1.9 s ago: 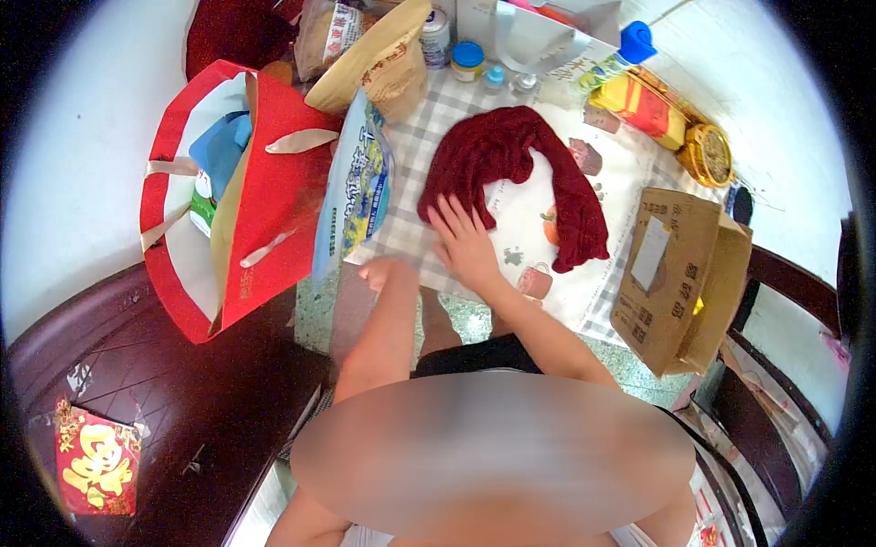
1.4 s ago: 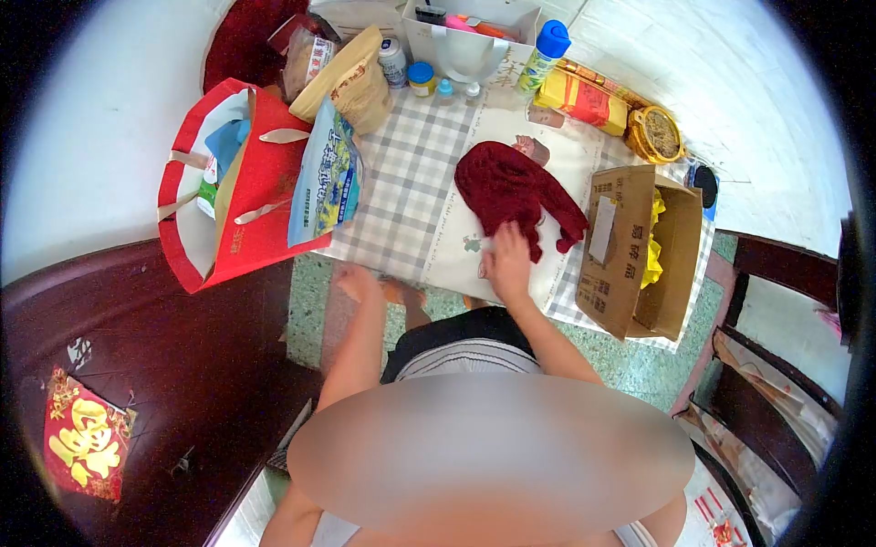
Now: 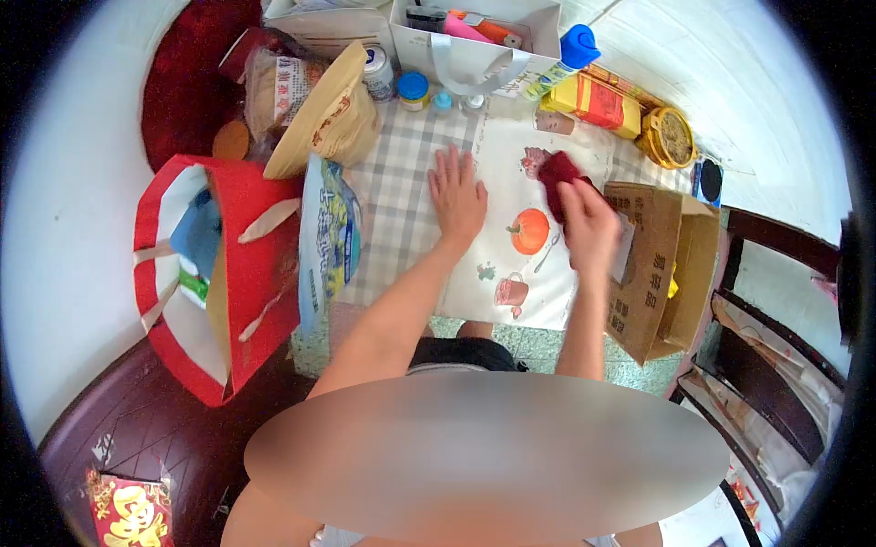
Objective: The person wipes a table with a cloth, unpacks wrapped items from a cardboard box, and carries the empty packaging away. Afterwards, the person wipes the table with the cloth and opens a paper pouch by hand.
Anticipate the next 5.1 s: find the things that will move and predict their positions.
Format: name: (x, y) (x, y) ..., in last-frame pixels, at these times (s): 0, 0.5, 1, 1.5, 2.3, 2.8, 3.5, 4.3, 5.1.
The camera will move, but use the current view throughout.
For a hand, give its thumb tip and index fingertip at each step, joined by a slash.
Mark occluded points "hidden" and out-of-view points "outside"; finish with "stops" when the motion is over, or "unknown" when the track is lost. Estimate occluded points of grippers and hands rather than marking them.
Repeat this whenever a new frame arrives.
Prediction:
dark red cloth: (561, 178) (557, 153) (563, 151) (566, 151) (579, 150) (569, 188) (547, 261) (532, 270) (512, 259)
left hand: (477, 186)/(464, 155) (484, 187)/(479, 159) (482, 189)/(483, 160) (482, 188)/(483, 158) (482, 188)/(482, 156) (484, 186)/(483, 158) (436, 312)/(438, 284) (438, 335)/(450, 315) (414, 338)/(421, 322)
right hand: (564, 193)/(573, 183) (495, 124)/(508, 106) (498, 143)/(508, 124) (506, 176)/(518, 156) (528, 185)/(547, 162) (514, 245)/(522, 219) (505, 322)/(487, 304) (481, 320)/(460, 304) (459, 294)/(439, 276)

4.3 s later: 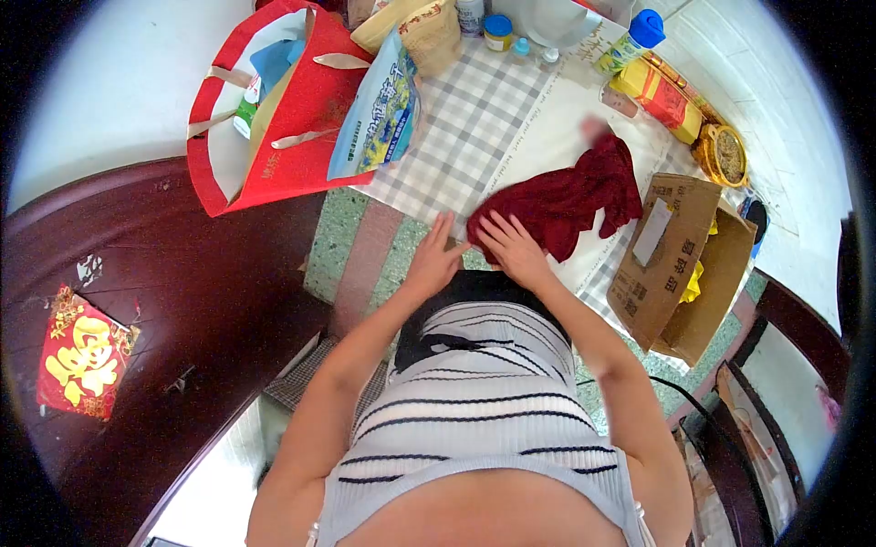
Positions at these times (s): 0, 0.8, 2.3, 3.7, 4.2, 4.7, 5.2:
dark red cloth: (564, 200) (551, 180) (589, 182) stops
brown paper pouch: (418, 30) (418, 30) (455, 46) (448, 83) (451, 104) (434, 159) (431, 194)
left hand: (453, 259)/(471, 242) (429, 251)/(442, 238) (424, 11)/(432, 9) (462, 30)/(460, 29) (460, 35)/(463, 39) (430, 103)/(425, 102) (431, 130)/(419, 144)
right hand: (500, 258)/(484, 233) (487, 222)/(474, 197) (530, 230)/(536, 203) (544, 179)/(548, 166) (492, 75)/(484, 80) (456, 108)/(446, 106) (426, 156)/(429, 142)

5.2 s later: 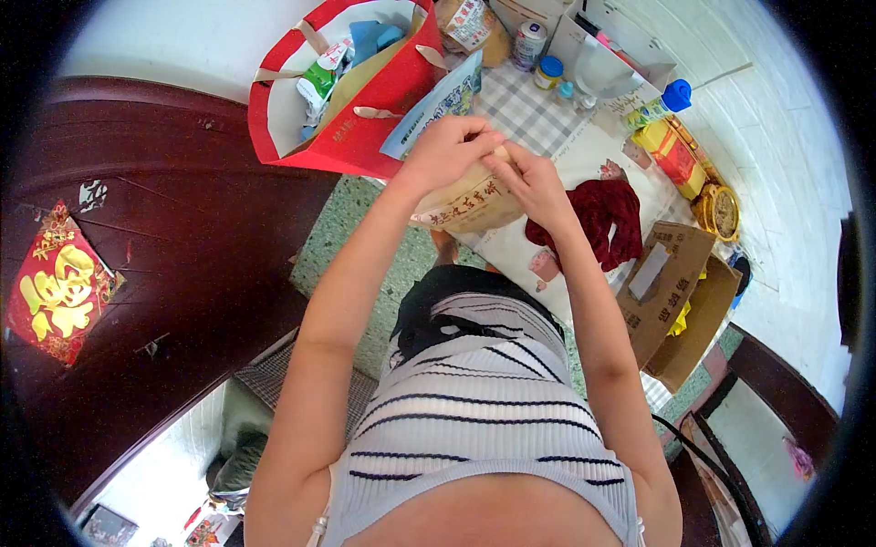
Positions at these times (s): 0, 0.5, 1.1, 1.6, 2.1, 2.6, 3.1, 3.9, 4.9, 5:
brown paper pouch: (472, 200) (472, 199) (482, 171) (552, 154) (515, 140) (536, 150) (555, 172) (629, 252) (525, 164) (523, 161)
torn brown paper strip: hidden hidden hidden (324, 173) (484, 175) (609, 200) (724, 274) hidden hidden hidden
left hand: (499, 140)/(482, 150) (495, 142)/(482, 157) (437, 123)/(421, 139) (305, 141)/(303, 141) (495, 178)/(495, 172) (522, 153)/(530, 131) (540, 159)/(539, 151) (618, 266)/(610, 257) (513, 174)/(514, 163) (513, 175)/(515, 162)
right hand: (488, 161)/(489, 151) (484, 167)/(488, 158) (525, 172)/(522, 168) (599, 155)/(586, 162) (545, 175)/(552, 154) (612, 197)/(608, 197) (726, 277)/(723, 273) (678, 361)/(679, 356) (518, 180)/(524, 176) (518, 176)/(523, 175)

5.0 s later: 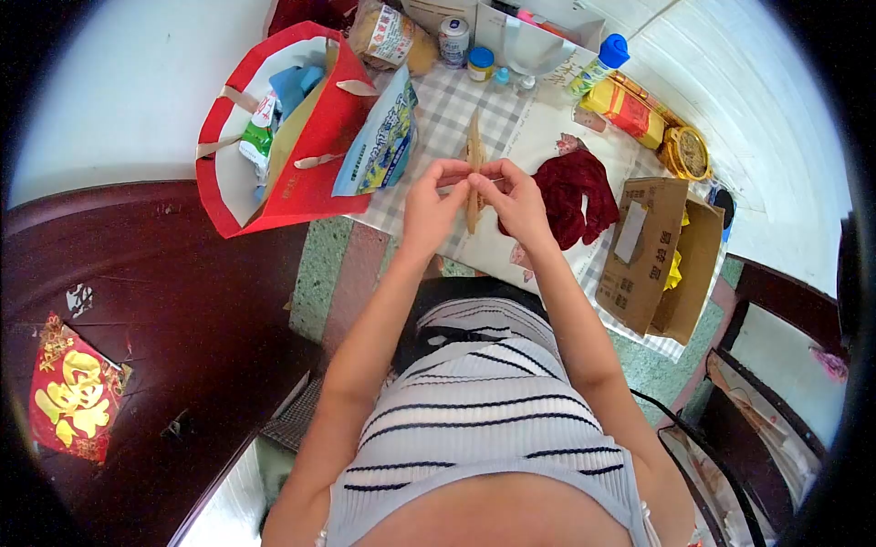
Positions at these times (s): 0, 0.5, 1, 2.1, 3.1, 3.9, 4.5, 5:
brown paper pouch: (474, 164) (467, 162) (467, 163) (458, 163) (452, 177) (467, 177) (470, 181) (477, 170)
left hand: (466, 181)/(466, 167) (469, 174)/(458, 160) (470, 174)/(459, 160) (442, 170)/(431, 171) (422, 168)/(415, 169) (433, 159)/(426, 158) (475, 222)/(447, 156) (449, 177)/(452, 141)
right hand: (472, 181)/(477, 177) (480, 169)/(472, 174) (481, 162)/(473, 168) (497, 165)/(499, 170) (464, 188)/(464, 207) (495, 194)/(502, 218) (489, 193)/(491, 211) (491, 198)/(493, 215)

